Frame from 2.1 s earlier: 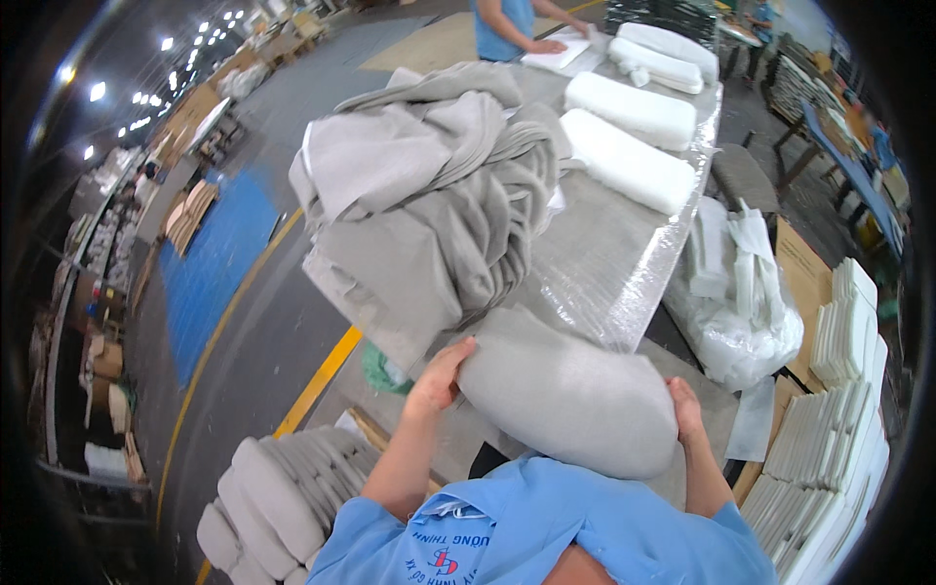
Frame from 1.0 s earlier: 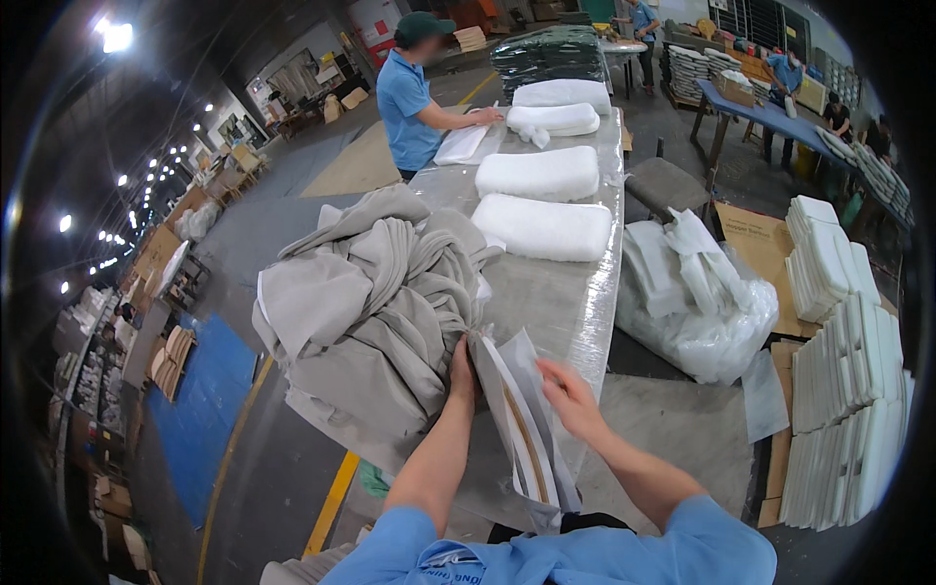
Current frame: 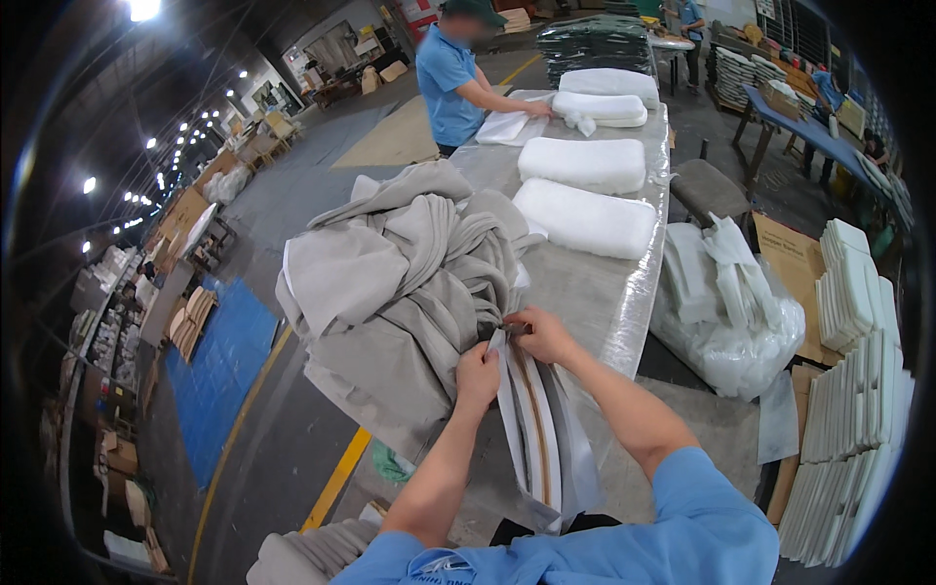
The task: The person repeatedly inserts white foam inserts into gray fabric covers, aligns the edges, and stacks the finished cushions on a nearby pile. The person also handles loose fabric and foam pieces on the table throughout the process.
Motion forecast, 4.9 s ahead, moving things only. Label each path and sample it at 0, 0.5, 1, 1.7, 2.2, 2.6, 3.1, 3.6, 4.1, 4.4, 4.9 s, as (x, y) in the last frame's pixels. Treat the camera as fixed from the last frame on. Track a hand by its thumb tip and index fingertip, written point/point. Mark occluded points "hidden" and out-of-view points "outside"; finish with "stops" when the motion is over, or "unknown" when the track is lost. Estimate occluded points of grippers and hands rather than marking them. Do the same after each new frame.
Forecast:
gray covered cushion: (537, 427) (556, 422) (542, 418) (542, 413) (557, 417) (583, 424) (530, 458) (575, 438) (566, 435) (572, 430) (577, 431)
left hand: (500, 352)/(497, 340) (514, 337)/(509, 335) (507, 335)/(506, 326) (504, 307)/(525, 304) (513, 303)/(520, 315) (505, 297)/(510, 305) (386, 453)/(400, 450) (504, 504)/(505, 489) (591, 361)/(593, 333) (605, 339)/(609, 329) (603, 339)/(605, 330)
right hand: (520, 339)/(504, 321) (513, 330)/(513, 326) (518, 325)/(515, 327) (532, 329)/(533, 328) (654, 432)/(647, 424) (629, 496)/(609, 483) (673, 423)/(645, 407) (652, 311)/(629, 303) (612, 362)/(614, 348) (616, 351)/(618, 354) (625, 343)/(617, 345)

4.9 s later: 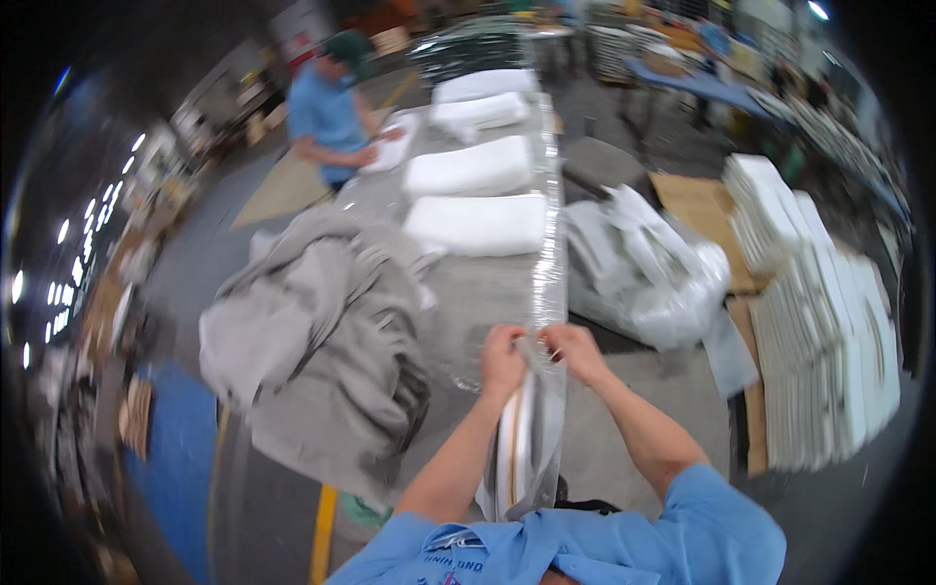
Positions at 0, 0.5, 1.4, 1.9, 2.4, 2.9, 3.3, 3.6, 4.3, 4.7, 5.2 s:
gray covered cushion: (521, 431) (533, 428) (480, 509) outside hidden hidden outside stops
left hand: (519, 338)/(519, 329) (481, 481)/(482, 488) (442, 536)/(449, 529) outside outside unknown
right hand: (542, 335)/(535, 339) (539, 329)/(531, 330) (542, 419)/(540, 397) (466, 539)/(461, 513) outside outside outside outside (456, 489)/(460, 493) (531, 284)/(530, 286) (516, 225)/(525, 233)

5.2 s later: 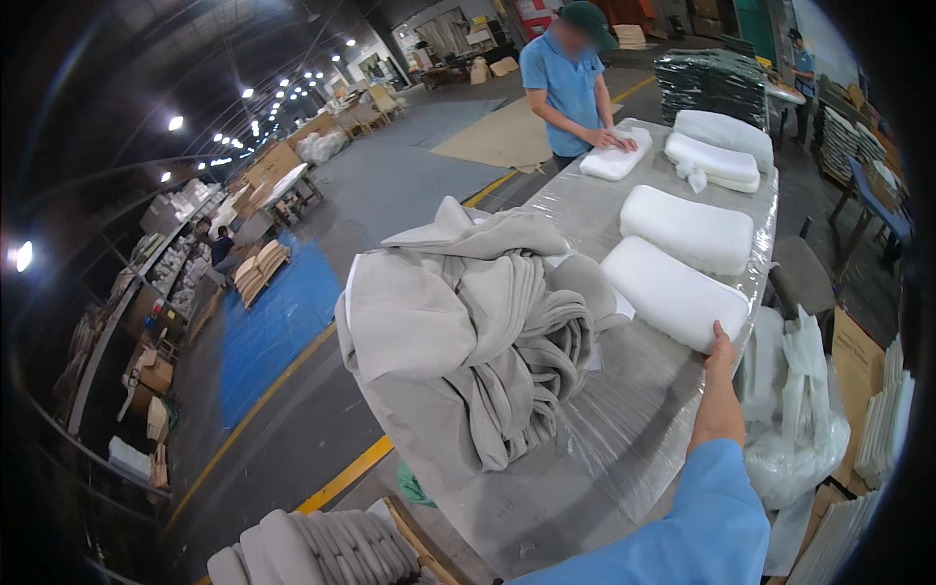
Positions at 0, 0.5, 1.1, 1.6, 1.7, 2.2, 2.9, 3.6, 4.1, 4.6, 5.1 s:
white foam insert: (676, 292) (724, 318) (570, 516) (563, 506) (565, 506) (531, 532) (540, 543) (541, 550) (549, 550) (557, 545) (547, 553)
gray fabric cover: (475, 231) (475, 231) (475, 231) (475, 231) (475, 231) (475, 231) (441, 244) (421, 294) (441, 215) (648, 321) (597, 443)
left hand: (464, 562)/(454, 555) (451, 571)/(442, 562) (501, 563)/(489, 527) (508, 561)/(499, 539) (501, 558)/(493, 537) (430, 548)/(417, 525) (518, 560)/(513, 533) (516, 568)/(512, 541) (519, 572)/(518, 550) (517, 580)/(517, 558) (503, 581)/(497, 548)
right hand: (713, 316)/(716, 326) (766, 311)/(780, 293) (474, 574)/(457, 551) (663, 407)/(655, 410) (665, 409)/(654, 417) (649, 472)/(643, 490) (455, 245)/(463, 234) (443, 366)/(453, 359) (430, 150)/(438, 161) (662, 151)/(640, 164) (646, 357)/(633, 344)

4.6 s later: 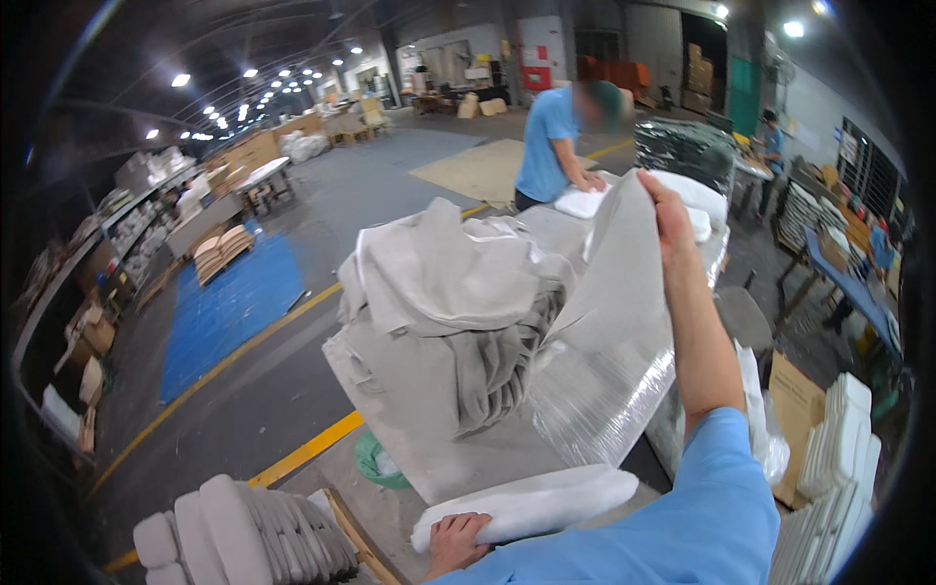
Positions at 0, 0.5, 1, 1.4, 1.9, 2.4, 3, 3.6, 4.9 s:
gray fabric cover: (614, 285) (574, 379) (531, 401) (488, 409) (484, 408) (504, 431) (545, 469) (491, 495) (473, 513)
left hand: (486, 546)/(486, 519) (478, 538)/(471, 503) (468, 437)/(469, 421) (442, 433)/(461, 431) (437, 441)/(444, 434) (432, 453)/(472, 435) (469, 490)/(493, 475) (428, 497)/(453, 505) (419, 536)/(428, 533)
right hand: (636, 170)/(621, 176) (614, 305)/(604, 298) (567, 351)/(560, 338) (541, 356)/(551, 374) (538, 371)/(535, 377) (549, 405)/(541, 399) (538, 406)/(536, 412) (455, 512)/(465, 510) (426, 525)/(415, 522)

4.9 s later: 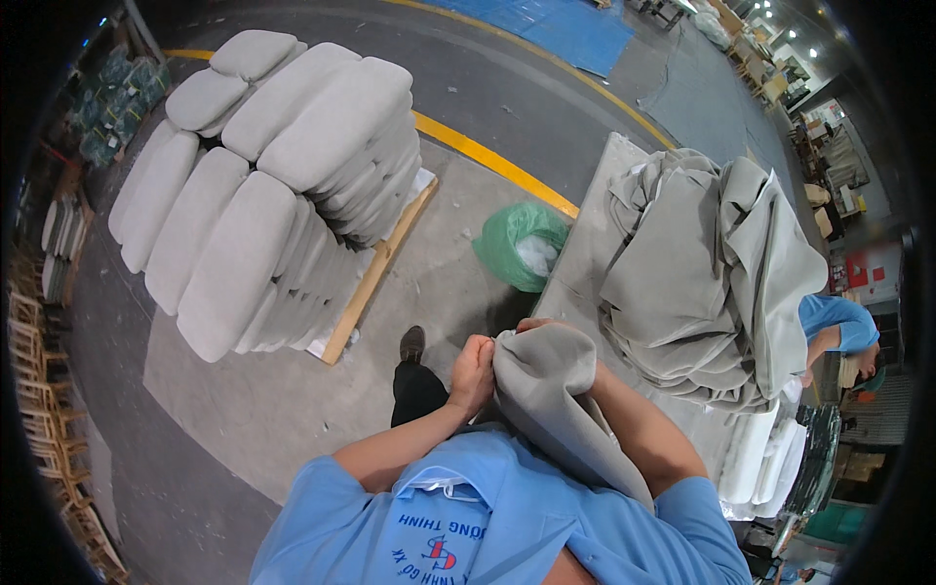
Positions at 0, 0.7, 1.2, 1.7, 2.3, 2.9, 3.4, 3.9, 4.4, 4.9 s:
gray fabric cover: (559, 402) (559, 424) (614, 408) (600, 407) (569, 412) (566, 418) (591, 491) (573, 494) (576, 464) (585, 465)
left hand: (492, 340)/(495, 345) (493, 370)/(509, 347) (516, 355)/(529, 341) (520, 357)/(527, 348) (497, 321)/(499, 317) (632, 458)/(645, 466) (603, 491)/(603, 529) (579, 515)/(560, 543) (598, 477)/(586, 491) (600, 453)/(611, 452)
right hand: (522, 352)/(514, 333) (633, 537)/(639, 476) (677, 487)/(685, 485) (663, 500)/(671, 496) (612, 529)/(629, 514) (561, 486)/(559, 469) (576, 513)/(577, 491) (552, 492)/(543, 482) (576, 507)/(571, 501) (584, 511)/(583, 506)

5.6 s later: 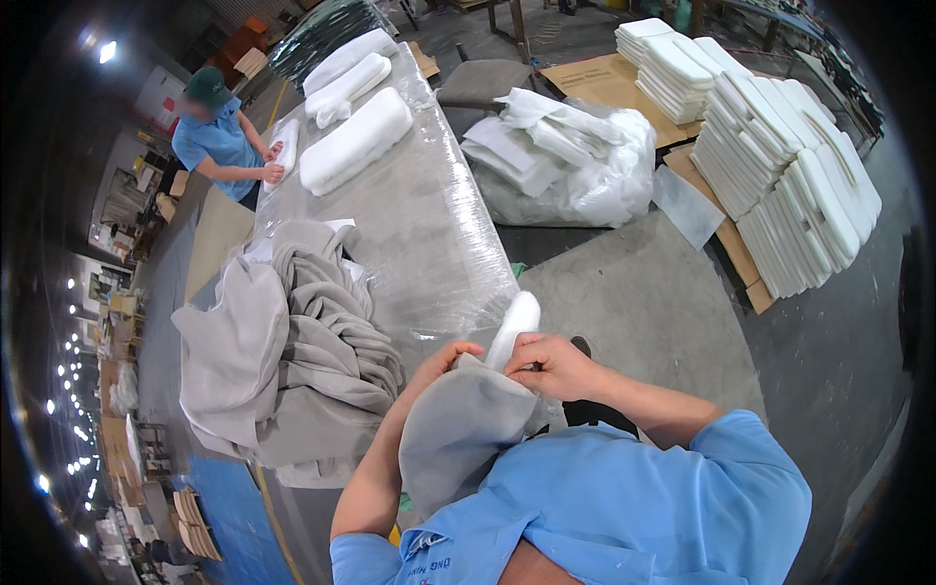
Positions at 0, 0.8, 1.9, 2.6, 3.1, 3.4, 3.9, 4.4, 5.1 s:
white foam insert: (512, 329) (512, 329) (512, 329) (512, 329) (573, 278) (555, 260) hidden hidden hidden
gray fabric cover: (461, 431) (469, 418) (453, 439) (455, 429) (473, 397) (469, 381) (489, 366) (480, 388) (522, 412)
left hand: (473, 380)/(476, 354) (489, 354)/(499, 343) (508, 360)/(505, 373) (515, 355)/(502, 367) (521, 329)/(510, 324) (516, 312)/(512, 310) (527, 298)/(522, 310) (522, 321)/(514, 333) (494, 370)/(491, 383)
right hand: (511, 380)/(505, 377) (536, 359)/(508, 367) (524, 365)/(521, 383) (516, 360)/(517, 380) (526, 330)/(522, 336) (519, 316)/(512, 319) (535, 298)/(528, 314) (523, 323)/(519, 340) (564, 350)/(554, 346)

